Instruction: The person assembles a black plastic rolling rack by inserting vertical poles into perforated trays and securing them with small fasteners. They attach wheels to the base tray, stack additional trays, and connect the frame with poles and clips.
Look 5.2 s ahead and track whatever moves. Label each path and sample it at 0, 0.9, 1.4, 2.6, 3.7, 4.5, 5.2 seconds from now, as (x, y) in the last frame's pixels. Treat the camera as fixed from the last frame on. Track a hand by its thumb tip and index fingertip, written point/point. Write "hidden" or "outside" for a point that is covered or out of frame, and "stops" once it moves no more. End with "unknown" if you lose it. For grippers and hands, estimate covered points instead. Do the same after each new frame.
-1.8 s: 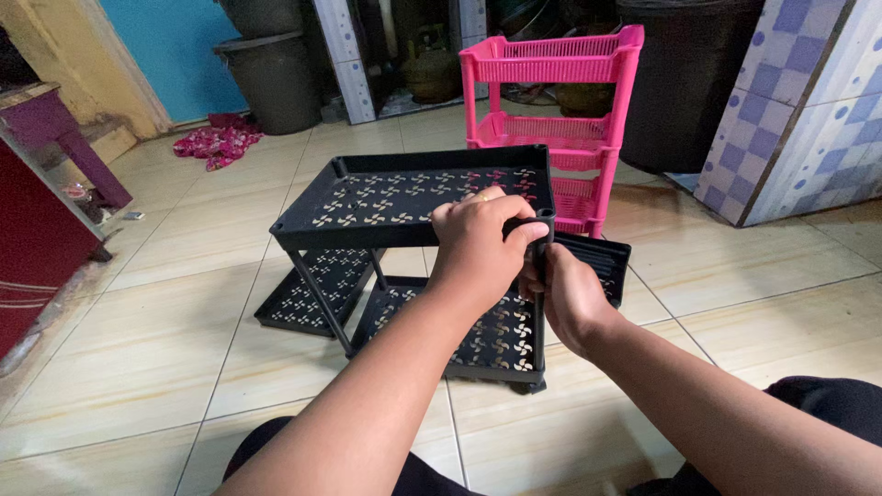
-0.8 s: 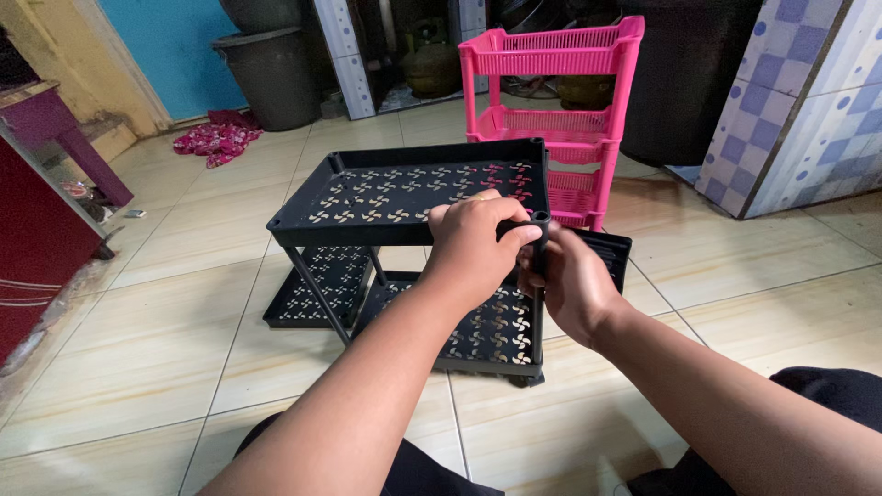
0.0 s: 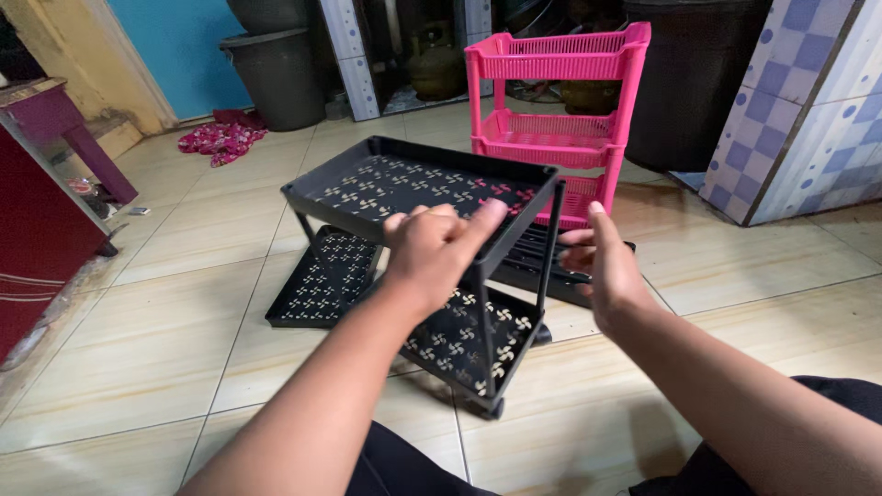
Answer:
black two-tier rolling rack: (420, 234) (400, 253) (394, 253) (436, 257) (424, 254) (373, 234) (385, 225)
left hand: (502, 216)/(469, 264) (504, 235)/(495, 229) (512, 239)/(502, 234) (432, 254)/(431, 244) (501, 248)/(473, 256) (469, 223)/(464, 217) (418, 240)/(406, 224)
right hand: (595, 207)/(561, 241) (526, 240)/(501, 253) (539, 202)/(490, 255) (602, 206)/(583, 231) (567, 227)/(559, 252) (518, 188)/(519, 200) (455, 195)/(455, 241)

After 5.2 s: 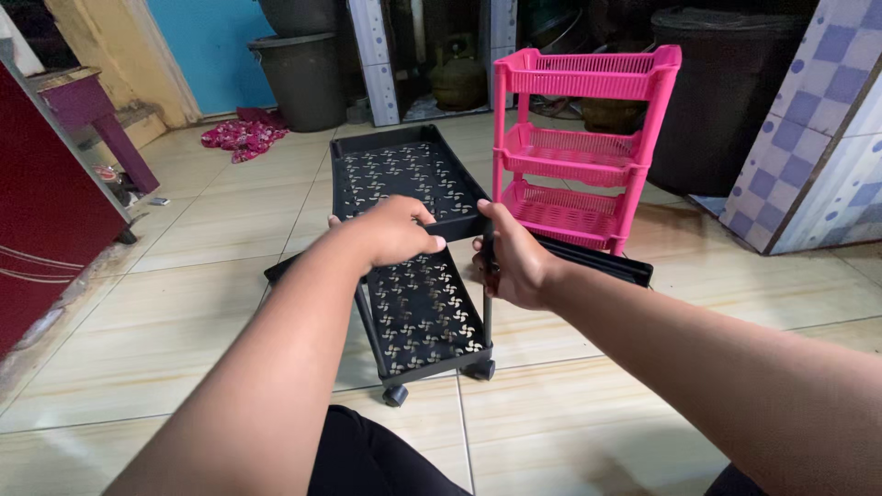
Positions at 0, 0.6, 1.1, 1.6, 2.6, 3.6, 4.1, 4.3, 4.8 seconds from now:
black two-tier rolling rack: (411, 227) (382, 225) (334, 230) (323, 237) (417, 246) (437, 247) (416, 248) (384, 253) (402, 263)
left hand: (443, 245)/(431, 228) (445, 230)/(436, 199) (281, 239)/(245, 213) (391, 210)/(371, 202) (409, 176)/(395, 182) (297, 227)/(322, 255) (320, 199)/(343, 252) (427, 208)/(421, 256) (373, 241)/(369, 251)
right hand: (484, 201)/(480, 248) (425, 277)/(440, 272) (492, 307)/(487, 308) (487, 282)/(481, 284) (543, 211)/(542, 254) (567, 202)/(559, 245) (546, 215)/(507, 274) (506, 224)/(484, 285) (551, 214)/(535, 253)

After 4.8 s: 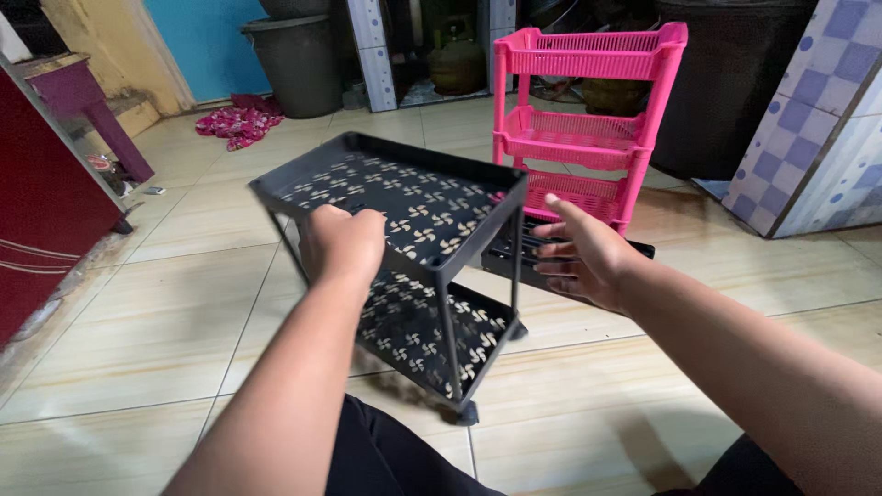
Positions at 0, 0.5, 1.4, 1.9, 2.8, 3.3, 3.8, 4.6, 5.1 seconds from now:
black two-tier rolling rack: (400, 248) (431, 239) (355, 217) (349, 242) (422, 235) (345, 253) stops
black perforated tray of poles: (558, 258) (558, 258) (558, 258) (558, 258) (558, 258) (558, 258) (558, 258) (558, 258) (590, 253)
left hand: (369, 225)/(366, 235) (356, 181)/(339, 182) (291, 228)/(264, 215) (175, 239)/(225, 253) (274, 218)/(298, 245) (458, 178)/(442, 158) (560, 273)/(554, 266) (549, 316)/(540, 307) (562, 340)/(552, 340)
right hand: (552, 195)/(535, 236) (527, 195)/(523, 260) (539, 271)/(533, 286) (510, 203)/(479, 251) (556, 198)/(550, 230) (500, 218)/(466, 250) (560, 279)/(559, 287) (576, 313)/(582, 318) (576, 356)/(595, 369)

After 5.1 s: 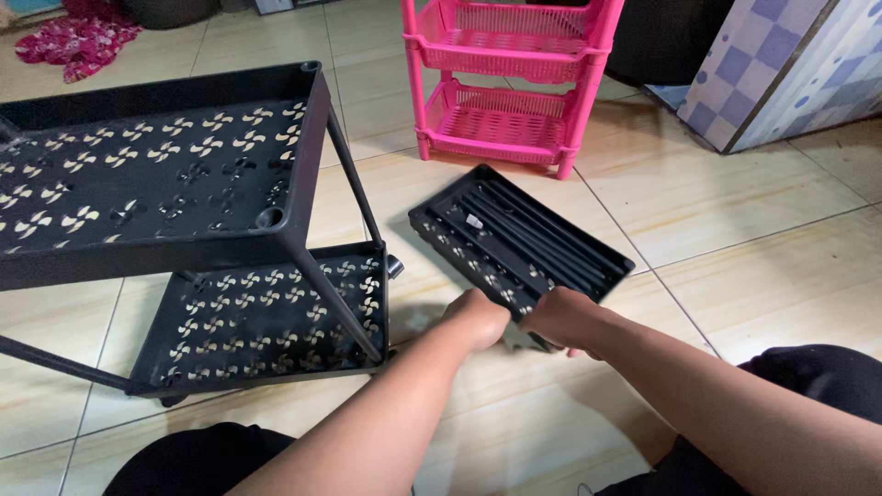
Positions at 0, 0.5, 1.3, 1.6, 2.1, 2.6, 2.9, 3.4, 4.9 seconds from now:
black two-tier rolling rack: (186, 248) (186, 248) (186, 248) (186, 248) (128, 219) (179, 180) (174, 182) (147, 193) (152, 180)
black perforated tray of poles: (521, 248) (546, 307) stops
black pole: hidden (532, 271) (486, 188) outside outside outside outside outside outside
left hand: (504, 310)/(494, 307) (500, 335)/(493, 342) (491, 265)/(487, 255) (396, 156)/(397, 127) (250, 223)/(231, 193) (351, 146)/(337, 137) (373, 137)/(360, 130) outside (358, 129)/(360, 112)
right hand: (522, 328)/(545, 341) (537, 331)/(554, 312) (514, 269)/(517, 270) (448, 153)/(441, 164) (226, 123)/(217, 106) (343, 66)/(344, 59) (376, 68)/(380, 52) (376, 63)/(365, 54) (375, 82)/(379, 63)

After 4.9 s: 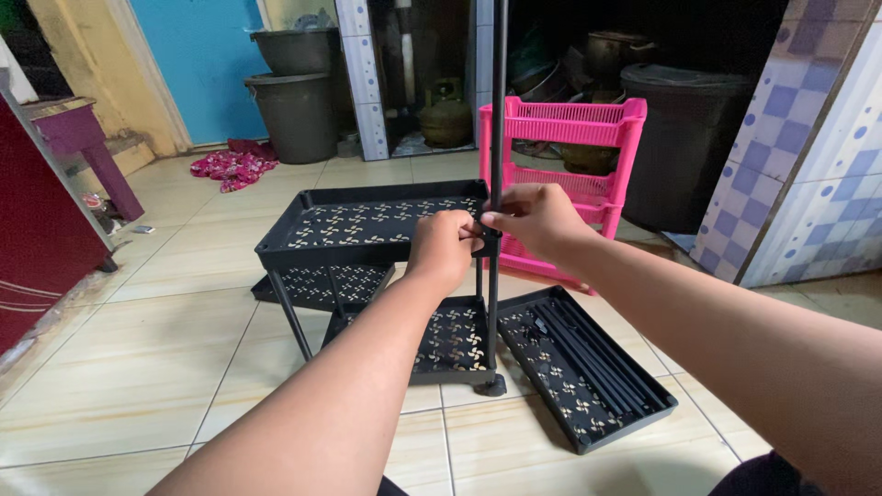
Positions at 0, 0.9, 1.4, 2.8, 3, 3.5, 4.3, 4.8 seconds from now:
black pole: (499, 103) (501, 128) (502, 139) (499, 168) stops
left hand: (477, 242)/(479, 235) (478, 245)/(480, 238) (481, 246)/(480, 239) (483, 248)/(483, 241) (484, 249)/(483, 241) (482, 246)/(481, 240) (483, 243)/(471, 226) (478, 244)/(465, 224)

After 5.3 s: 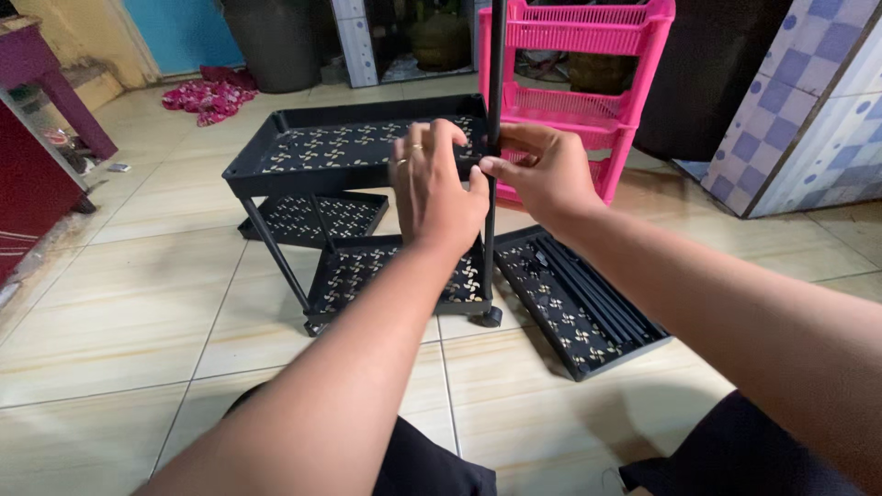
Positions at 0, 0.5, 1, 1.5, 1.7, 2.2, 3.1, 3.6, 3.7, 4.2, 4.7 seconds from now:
black two-tier rolling rack: (362, 186) (362, 186) (362, 186) (362, 186) (362, 186) (362, 186) (392, 197) stops
black pole: (496, 62) (509, 106) stops
black pole: hidden hidden hidden (581, 285) (590, 286) (603, 186) (542, 22) (497, 15) (488, 16) (473, 16) (474, 24)
left hand: (475, 173)/(459, 146) (556, 278)/(548, 269) (572, 320)/(568, 311) (587, 310)/(576, 305) (587, 272)/(581, 269) (561, 143)/(547, 91) (422, 152)/(405, 140) (473, 172)/(448, 140) (481, 175)/(450, 143) (466, 175)/(447, 143) (460, 175)/(449, 146)
right hand: (482, 163)/(486, 131) (560, 281)/(562, 272) (602, 319)/(615, 326) (592, 320)/(611, 319) (589, 306)/(604, 313) (597, 224)/(594, 230) (513, 110)/(504, 108) (482, 126)/(467, 110) (479, 133)/(464, 119) (462, 152)/(471, 135) (459, 164)/(474, 149)

